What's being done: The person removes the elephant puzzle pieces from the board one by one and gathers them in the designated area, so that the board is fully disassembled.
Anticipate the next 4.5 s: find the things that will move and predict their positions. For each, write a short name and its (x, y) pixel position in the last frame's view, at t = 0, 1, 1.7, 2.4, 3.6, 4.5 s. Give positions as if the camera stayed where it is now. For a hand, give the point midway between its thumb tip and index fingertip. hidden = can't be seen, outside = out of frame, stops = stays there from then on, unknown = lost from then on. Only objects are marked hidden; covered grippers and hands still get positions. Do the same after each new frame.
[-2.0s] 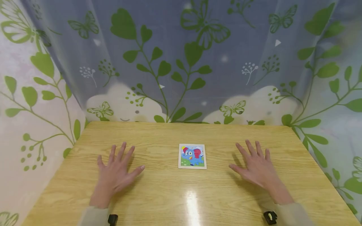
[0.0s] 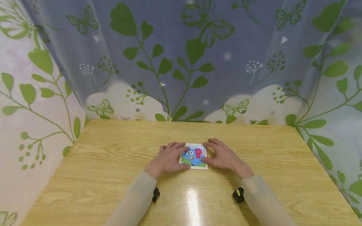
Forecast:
right hand: (201, 149) (201, 149) (202, 148) (202, 148) (202, 147) (207, 143)

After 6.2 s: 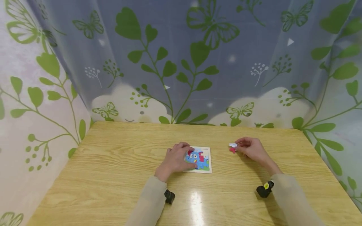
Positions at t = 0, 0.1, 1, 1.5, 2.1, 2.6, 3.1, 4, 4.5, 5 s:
right hand: (233, 144) (232, 144) (232, 145) (225, 147) (214, 153) (207, 156) stops

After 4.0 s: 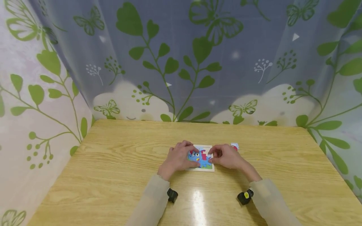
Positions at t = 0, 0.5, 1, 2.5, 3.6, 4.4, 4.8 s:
red and blue edge puzzle piece: (206, 157) (206, 157) (207, 157) (207, 157) (207, 154) (213, 154) (224, 156)
right hand: (208, 156) (208, 156) (209, 156) (208, 155) (210, 152) (215, 152) (224, 153)

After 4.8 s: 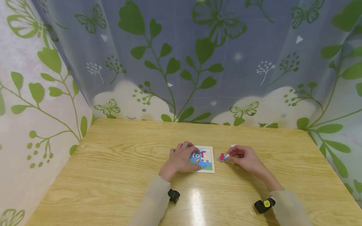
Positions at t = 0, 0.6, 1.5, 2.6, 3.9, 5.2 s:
red and blue edge puzzle piece: (224, 158) (241, 157) (248, 149) stops
right hand: (225, 154) (242, 153) (248, 145) (245, 144) (215, 157) (207, 162)

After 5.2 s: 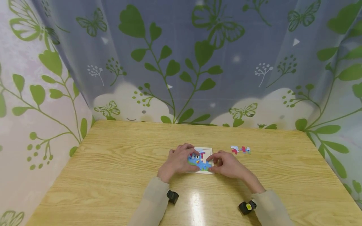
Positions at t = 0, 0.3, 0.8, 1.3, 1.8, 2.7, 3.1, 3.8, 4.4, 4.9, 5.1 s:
blue and green corner puzzle piece: (207, 167) (207, 167) (207, 167) (207, 167) (207, 167) (207, 166) (207, 167) (207, 166) (209, 165) (218, 165) (222, 165)
right hand: (207, 163) (207, 164) (207, 164) (207, 163) (208, 165) (208, 165) (208, 164) (209, 163) (211, 162) (219, 161) (223, 160)

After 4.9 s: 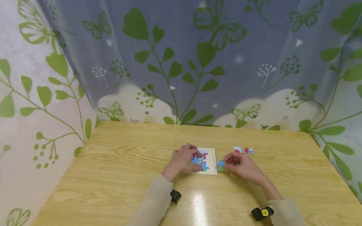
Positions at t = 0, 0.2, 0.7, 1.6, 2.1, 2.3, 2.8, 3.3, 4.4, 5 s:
blue and green corner puzzle piece: (221, 166) (225, 166) (239, 163) (257, 157) (264, 155) (265, 153) (262, 151) (262, 151) hidden hidden
right hand: (221, 162) (226, 161) (238, 158) (256, 154) (261, 151) (262, 150) (259, 147) (258, 147) (250, 148) (231, 149)

